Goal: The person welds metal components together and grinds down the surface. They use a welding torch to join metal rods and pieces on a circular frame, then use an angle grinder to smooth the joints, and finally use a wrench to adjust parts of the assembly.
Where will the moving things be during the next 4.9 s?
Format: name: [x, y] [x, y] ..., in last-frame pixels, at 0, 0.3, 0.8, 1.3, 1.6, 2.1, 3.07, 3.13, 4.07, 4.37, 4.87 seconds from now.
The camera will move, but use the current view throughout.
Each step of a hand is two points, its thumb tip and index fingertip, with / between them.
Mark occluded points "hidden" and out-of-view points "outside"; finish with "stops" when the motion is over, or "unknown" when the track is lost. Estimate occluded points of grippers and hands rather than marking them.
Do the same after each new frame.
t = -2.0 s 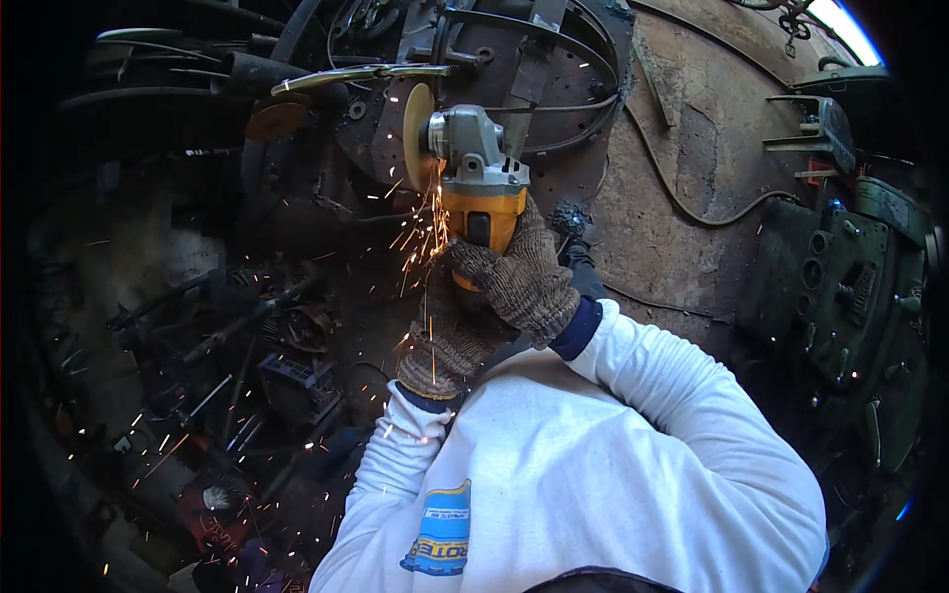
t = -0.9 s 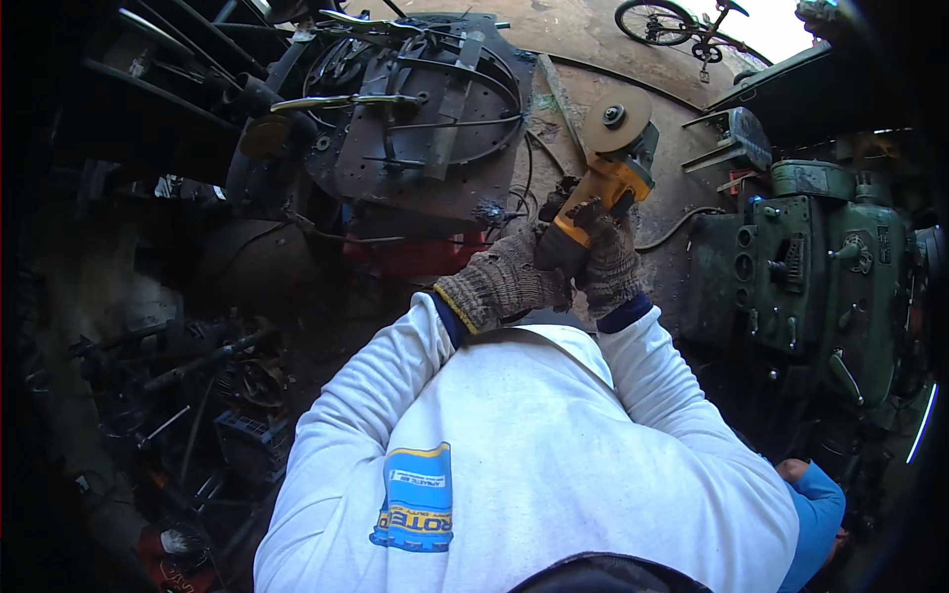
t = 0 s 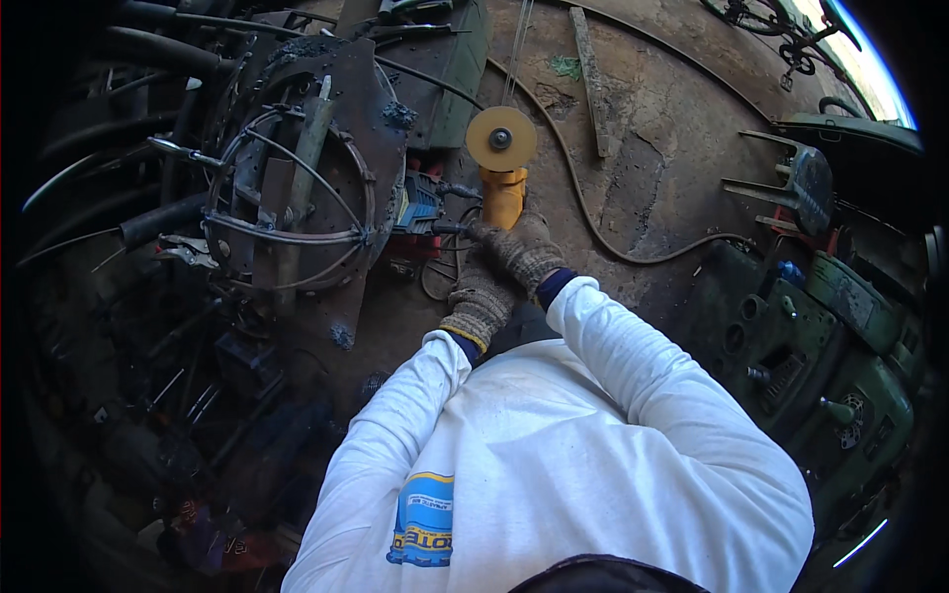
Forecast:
yellow angle grinder: [503, 178] [451, 160] hidden hidden hidden hidden hidden hidden hidden hidden hidden
left hand: [528, 270]/[513, 243] [500, 292]/[468, 260] [462, 449]/[437, 447] [463, 416]/[454, 416] [432, 407]/[425, 406] [433, 393]/[425, 388] [498, 403]/[496, 403] [513, 421]/[511, 421] [512, 404]/[511, 405] [445, 368]/[445, 364] [315, 434]/[313, 412]
right hand: [478, 226]/[501, 219] [449, 207]/[477, 180] [422, 133]/[433, 106] [448, 135]/[451, 106] [445, 130]/[446, 100] [550, 219]/[572, 195] [155, 19]/outside [150, 35]/[168, 11] unknown

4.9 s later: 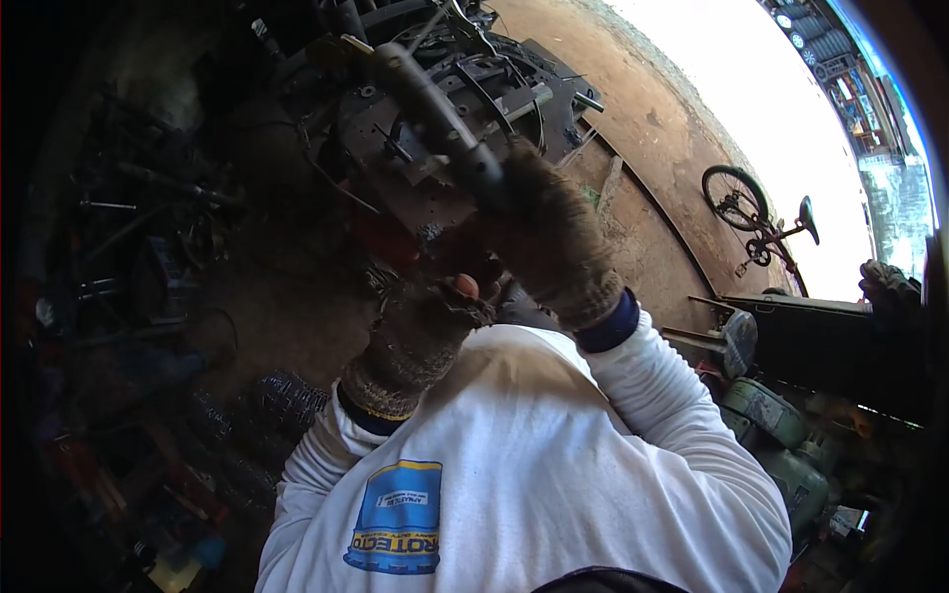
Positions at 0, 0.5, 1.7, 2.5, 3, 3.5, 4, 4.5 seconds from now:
welding electrode holder with rod: [437, 119] [256, 314] [261, 247] [275, 243] [258, 237] [265, 255] [255, 333] [267, 300]
hammer with metal pipe handle: [581, 88] [581, 88] [581, 88] [581, 88] [581, 88] [581, 88] [554, 79] [564, 74]
left hand: [471, 276]/[478, 256] [294, 326]/[289, 303] [300, 317]/[291, 288] [314, 317]/[307, 284] [300, 289]/[296, 263] [302, 296]/[291, 275] [267, 330]/[271, 324] [300, 315]/[291, 305]
right hand: [505, 186]/[493, 153] [481, 188]/[474, 163] [507, 174]/[558, 137] [501, 208]/[564, 175] [623, 196]/[634, 207] [563, 144]/[581, 148] [565, 97]/[572, 91] [573, 92]/[577, 87]

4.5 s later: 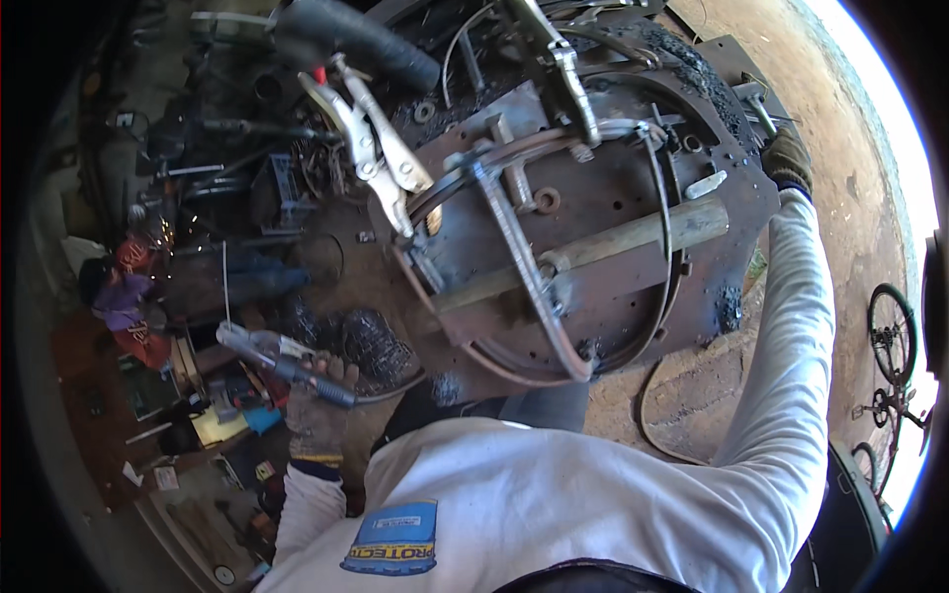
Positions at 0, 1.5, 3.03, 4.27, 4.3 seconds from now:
welding electrode holder with rod: [282, 363] [296, 277] [300, 268] [310, 258] [308, 258]
hammer with metal pipe handle: [762, 114] [295, 376] [337, 542] [206, 531] [206, 530]
left hand: [310, 386]/[308, 366] [323, 337]/[327, 306] [322, 330]/[331, 296] [325, 333]/[341, 299] [325, 334]/[340, 300]
right hand: [769, 138]/[777, 131] [464, 410]/[502, 384] [463, 534]/[499, 532] [354, 522]/[411, 530] [356, 524]/[407, 536]

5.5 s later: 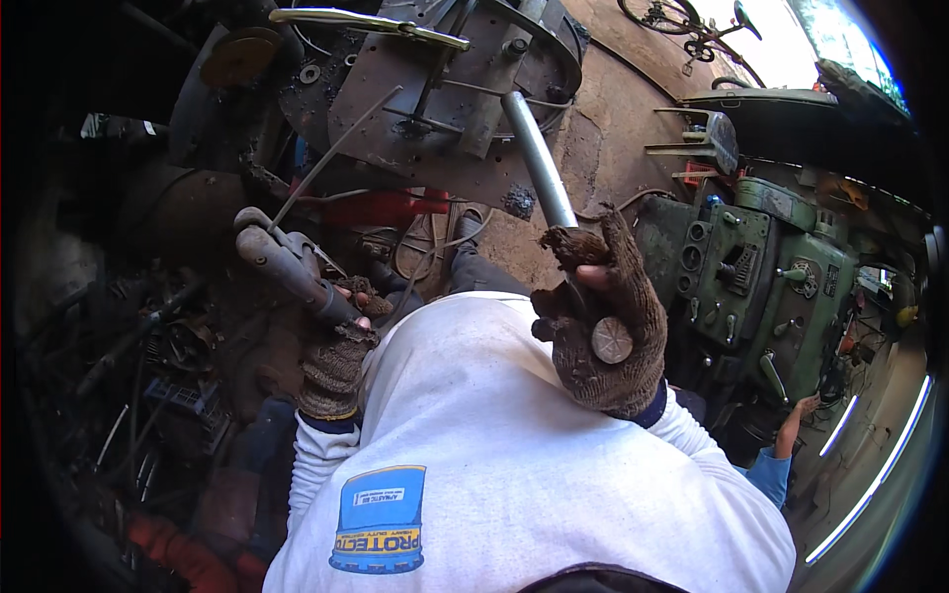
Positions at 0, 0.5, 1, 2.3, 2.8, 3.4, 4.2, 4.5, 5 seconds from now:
welding electrode holder with rod: [294, 270] [306, 261] [300, 264] [302, 242] [317, 242] [328, 236] [313, 238] [322, 233] [331, 231]
hammer with metal pipe handle: [560, 215] [570, 211] [550, 213] [556, 211] [554, 212] [556, 216] [542, 200] stops
left hand: [371, 321]/[342, 290] [368, 317]/[345, 287] [358, 324]/[338, 292] [341, 302]/[331, 277] [352, 293]/[331, 278] [343, 287]/[322, 274] [339, 283]/[312, 258] [338, 283]/[324, 261] [341, 271]/[316, 253]
right hand: [556, 324]/[572, 264] [584, 312]/[618, 234] [565, 309]/[578, 252] [559, 342]/[569, 293] [570, 345]/[581, 287] [561, 354]/[566, 303] [555, 326]/[562, 286] [555, 345]/[554, 305] [563, 339]/[552, 293]

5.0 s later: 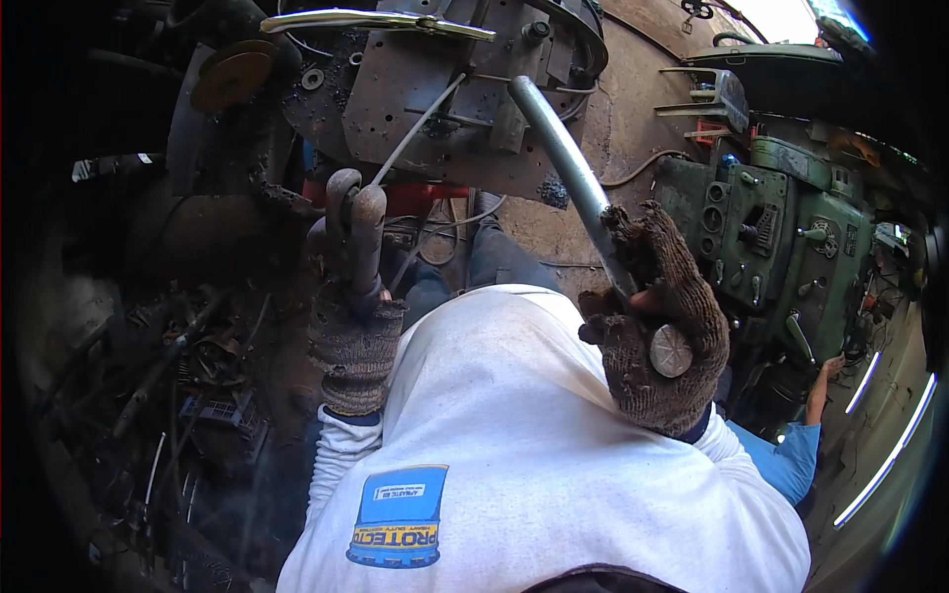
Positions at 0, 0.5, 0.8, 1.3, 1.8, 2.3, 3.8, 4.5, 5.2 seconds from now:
welding electrode holder with rod: [362, 240] [361, 236] [383, 235] [314, 233] [285, 255] [286, 212] [276, 208] [345, 257] [364, 234]
left hand: [378, 280]/[349, 265] [368, 280]/[348, 263] [383, 222]/[372, 194] [370, 300]/[347, 271] [317, 312]/[272, 297] [309, 295]/[267, 279] [296, 291]/[248, 264] [371, 260]/[352, 195] [377, 297]/[329, 274]
right hand: [618, 336]/[608, 294] [611, 321]/[623, 272] [612, 320]/[625, 285] [612, 318]/[625, 282] [615, 305]/[632, 239] [612, 320]/[628, 259] [625, 299]/[644, 244] [609, 308]/[623, 271] [603, 313]/[618, 251]

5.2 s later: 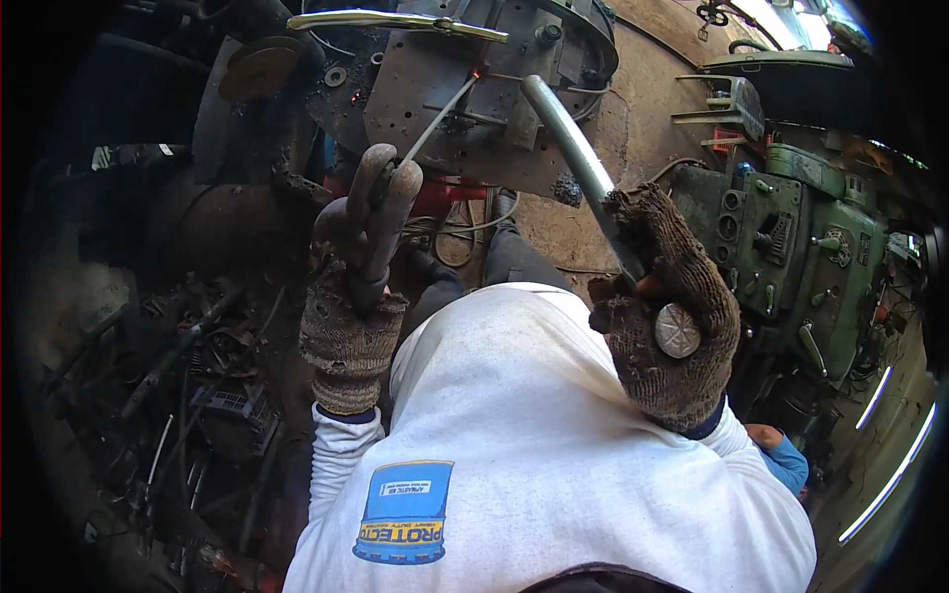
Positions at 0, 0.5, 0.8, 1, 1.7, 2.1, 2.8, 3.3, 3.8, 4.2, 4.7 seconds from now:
left hand: [392, 288]/[345, 264] [390, 284]/[344, 258] [403, 284]/[355, 264] [390, 281]/[344, 257] [387, 211]/[402, 157] [373, 284]/[352, 249] [405, 272]/[384, 210] [378, 289]/[338, 248] [394, 292]/[347, 269] [396, 290]/[351, 267] [408, 290]/[367, 257]
right hand: [610, 305]/[625, 245] [611, 309]/[624, 244] [611, 318]/[631, 271] [615, 305]/[636, 257] [622, 311]/[638, 225] [609, 323]/[628, 248] [607, 327]/[619, 262] [617, 319]/[627, 241] [623, 308]/[634, 293] [620, 319]/[633, 278] [617, 340]/[639, 281]

